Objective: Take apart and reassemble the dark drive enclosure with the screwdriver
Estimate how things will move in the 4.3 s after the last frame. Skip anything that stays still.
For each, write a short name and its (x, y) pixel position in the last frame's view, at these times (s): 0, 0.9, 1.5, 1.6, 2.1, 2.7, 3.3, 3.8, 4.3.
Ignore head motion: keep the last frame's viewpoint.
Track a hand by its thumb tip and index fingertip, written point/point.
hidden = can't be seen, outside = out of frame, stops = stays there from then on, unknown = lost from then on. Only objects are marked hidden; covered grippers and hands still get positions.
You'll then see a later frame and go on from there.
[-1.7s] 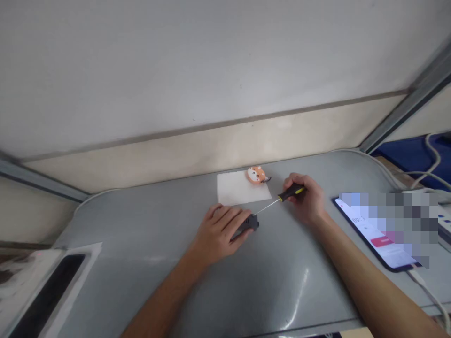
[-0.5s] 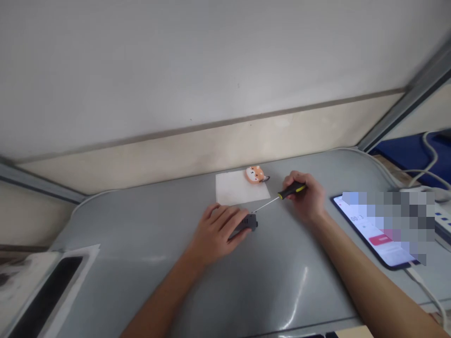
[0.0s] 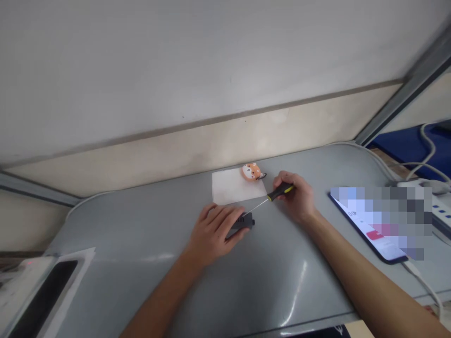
black and yellow screwdriver: (276, 192) (278, 191) (277, 190) (277, 190) (283, 186) (289, 172) (293, 213) (281, 229) (283, 233)
left hand: (243, 224)/(245, 211) (243, 223)/(246, 213) (243, 223)/(247, 215) (242, 223)/(246, 216) (245, 226)/(250, 217) (232, 226)/(238, 212) (235, 213)/(239, 208) (235, 214)/(243, 212) (242, 229)/(251, 214)
right hand: (282, 178)/(278, 186) (284, 175)/(281, 184) (282, 175)/(278, 183) (282, 176)/(278, 184) (289, 171)/(286, 177) (300, 162)/(292, 168) (291, 189)/(292, 213) (276, 208)/(286, 231) (276, 218)/(296, 238)

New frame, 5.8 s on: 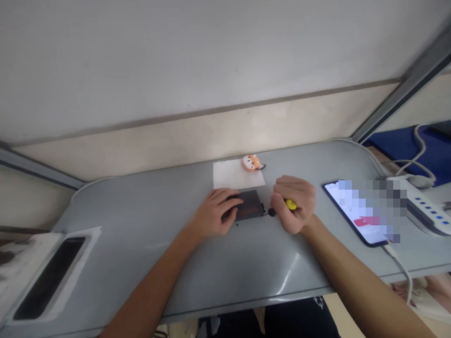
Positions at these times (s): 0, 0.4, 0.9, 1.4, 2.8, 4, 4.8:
black and yellow screwdriver: (276, 209) (274, 211) (258, 219) (279, 203) (279, 180) (263, 193) (271, 187)
dark drive enclosure body: (244, 207) (244, 207) (242, 207) (245, 206) (238, 207) (227, 222) (227, 221)
dark enclosure cover with red lettering: (247, 204) (248, 204) (245, 203) (247, 203) (238, 204) (226, 220) (227, 219)
left hand: (234, 209)/(245, 204) (233, 207)/(244, 203) (234, 207)/(243, 203) (234, 206)/(243, 204) (224, 182)/(223, 181) (224, 204)/(231, 203) (227, 208)/(232, 202)
right hand: (274, 193)/(284, 214) (273, 197)/(279, 216) (255, 206)/(258, 225) (277, 183)/(283, 205) (292, 159)/(282, 172) (271, 176)/(265, 192) (281, 169)/(273, 186)

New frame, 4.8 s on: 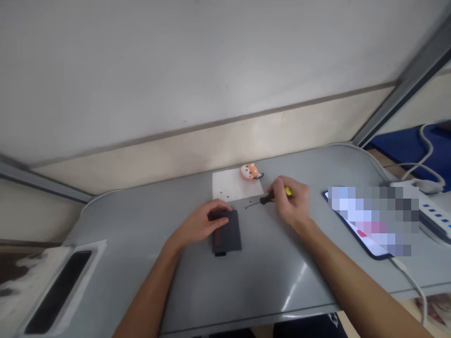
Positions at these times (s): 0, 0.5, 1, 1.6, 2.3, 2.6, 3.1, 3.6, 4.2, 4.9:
black and yellow screwdriver: (268, 198) (267, 195) (259, 199) (259, 196) (262, 193) (254, 192) (251, 190) (250, 192) (255, 189) (290, 206)
dark drive enclosure body: (226, 233) (244, 237) stops
dark enclosure cover with red lettering: (226, 231) (245, 234) stops
left hand: (226, 220)/(231, 213) (233, 209)/(235, 211) (232, 210)/(234, 205) (231, 207)/(233, 208) (221, 198)/(222, 196) (226, 201)/(227, 201) (223, 199)/(224, 194) (223, 196)/(224, 196) (222, 197)/(224, 197) (237, 254)/(246, 224)
right hand: (277, 181)/(270, 197) (276, 179)/(268, 194) (267, 182)/(262, 195) (270, 179)/(263, 194) (272, 177)/(266, 191) (263, 179)/(258, 191) (257, 182)/(252, 189) (258, 182)/(253, 190) (266, 176)/(259, 187) (288, 183)/(292, 201)

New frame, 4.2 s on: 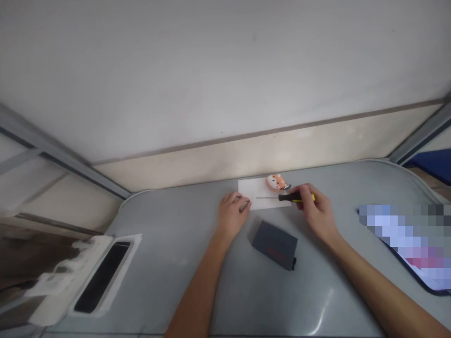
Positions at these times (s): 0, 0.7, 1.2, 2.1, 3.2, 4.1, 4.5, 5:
black and yellow screwdriver: (287, 197) (327, 218) (322, 223) (311, 218) (305, 217) (289, 198) (294, 198) (293, 199)
dark drive enclosure body: (275, 247) (273, 244) (283, 230) (266, 229) (271, 228) stops
dark enclosure cover with red lettering: (275, 244) (274, 242) (285, 228) (300, 224) (307, 226) stops
left hand: (248, 203)/(250, 203) (268, 260)/(277, 231) (279, 245)/(282, 220) (268, 245)/(277, 219) (276, 237)/(279, 226) stops
right hand: (300, 186)/(290, 196) (325, 194)/(330, 212) (317, 201)/(326, 225) (320, 197)/(315, 218) (312, 201)/(306, 220) (295, 183)/(291, 195) (302, 182)/(291, 187) (304, 182)/(299, 193)

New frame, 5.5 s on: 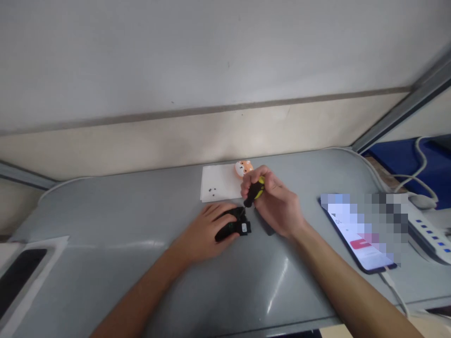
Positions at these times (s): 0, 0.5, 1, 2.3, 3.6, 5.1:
right hand: (266, 171)/(259, 183) (265, 174)/(260, 185) (264, 173)/(259, 184) (281, 164)/(262, 178) (266, 175)/(260, 186) (272, 167)/(255, 178)

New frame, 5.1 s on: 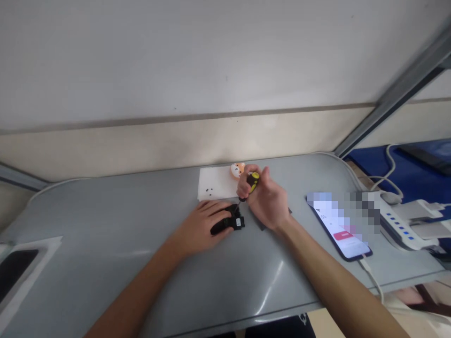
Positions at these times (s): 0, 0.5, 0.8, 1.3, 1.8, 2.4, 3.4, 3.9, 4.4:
right hand: (264, 166)/(249, 176) (264, 165)/(250, 176) (258, 171)/(251, 185) (259, 169)/(253, 185) (258, 170)/(253, 181) (253, 172)/(248, 181) (253, 172)/(244, 176) (256, 170)/(242, 182) (252, 174)/(237, 187)

